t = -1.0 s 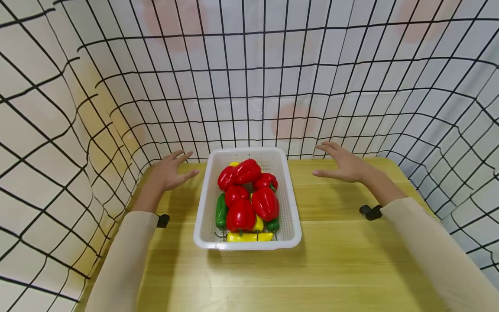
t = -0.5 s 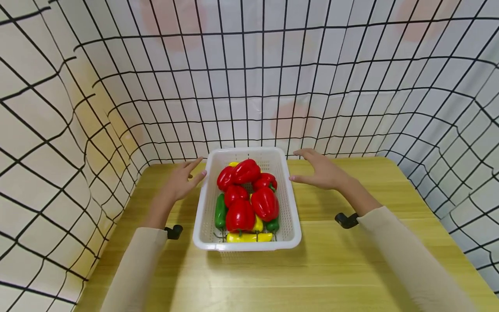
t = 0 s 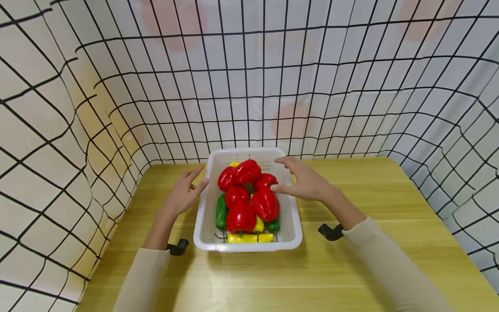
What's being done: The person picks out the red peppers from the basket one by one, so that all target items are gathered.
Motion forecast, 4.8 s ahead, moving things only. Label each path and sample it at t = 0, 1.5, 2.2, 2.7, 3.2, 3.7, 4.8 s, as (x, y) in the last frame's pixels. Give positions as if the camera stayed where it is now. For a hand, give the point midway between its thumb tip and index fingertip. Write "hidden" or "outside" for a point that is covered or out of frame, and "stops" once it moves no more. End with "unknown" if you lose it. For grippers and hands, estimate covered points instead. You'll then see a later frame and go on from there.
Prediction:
red bell pepper: (265, 205) (264, 205) (267, 205) (267, 197) (274, 186) (301, 171) (308, 171)
left hand: (211, 172) (209, 183) stops
right hand: (276, 174) (260, 203) (262, 200) (265, 192) (276, 183) (302, 170) (311, 169)

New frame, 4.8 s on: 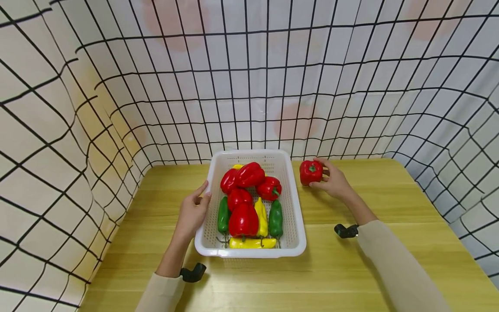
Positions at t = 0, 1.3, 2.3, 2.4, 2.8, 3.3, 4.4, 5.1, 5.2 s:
red bell pepper: (250, 175) (250, 175) (250, 175) (250, 175) (250, 175) (250, 175) (256, 177) (266, 177) (268, 177)
right hand: (315, 171) (316, 163) (271, 174) (268, 174) (261, 173) (258, 174) (257, 175) (268, 173) (271, 173)

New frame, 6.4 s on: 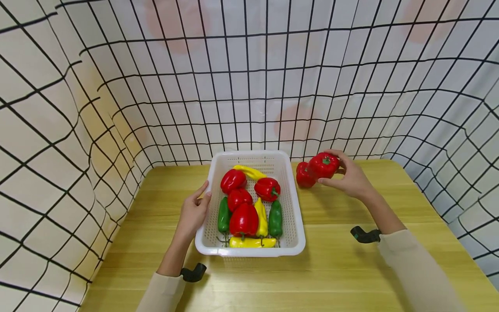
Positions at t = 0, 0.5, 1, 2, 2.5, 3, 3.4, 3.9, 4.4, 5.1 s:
red bell pepper: (324, 166) (337, 169) (335, 173) (331, 174) stops
right hand: (324, 165) (339, 167) (337, 171) (337, 169) (331, 161) (299, 166) (278, 173) (261, 179) (260, 183) (260, 189)

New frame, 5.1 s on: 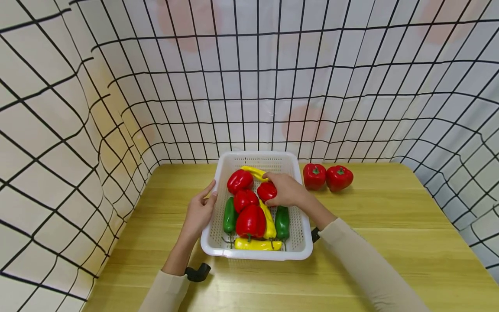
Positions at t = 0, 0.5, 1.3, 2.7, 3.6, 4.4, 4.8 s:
red bell pepper: (267, 192) (265, 190) (267, 186) (298, 185) (325, 192) (319, 198) (318, 197)
right hand: (267, 190) (267, 189) (267, 185) (300, 183) (326, 190) (322, 197) (325, 195)

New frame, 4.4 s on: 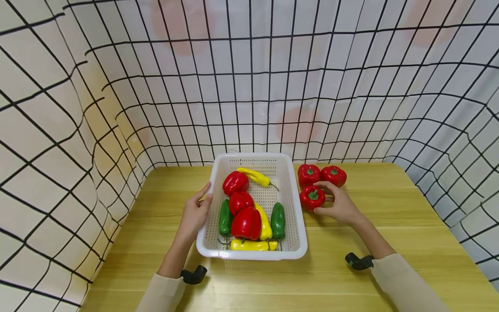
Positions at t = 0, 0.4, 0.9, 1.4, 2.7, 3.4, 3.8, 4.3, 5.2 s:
red bell pepper: (246, 224) (246, 224) (246, 224) (246, 224) (246, 224) (246, 224) (248, 225) (250, 223) (252, 212)
right hand: (316, 196) (319, 195) (321, 192) (311, 184) (253, 207) (245, 221) (248, 226) (249, 224) (250, 209)

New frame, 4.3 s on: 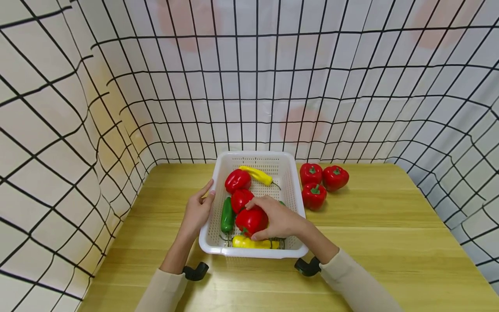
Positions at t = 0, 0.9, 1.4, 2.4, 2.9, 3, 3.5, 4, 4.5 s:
red bell pepper: (252, 221) (255, 210) (269, 199) (333, 183) (344, 189) (344, 191) (343, 196) stops
right hand: (251, 222) (253, 207) (271, 195) (335, 179) (349, 183) (349, 185) (348, 189) (347, 191) (352, 186)

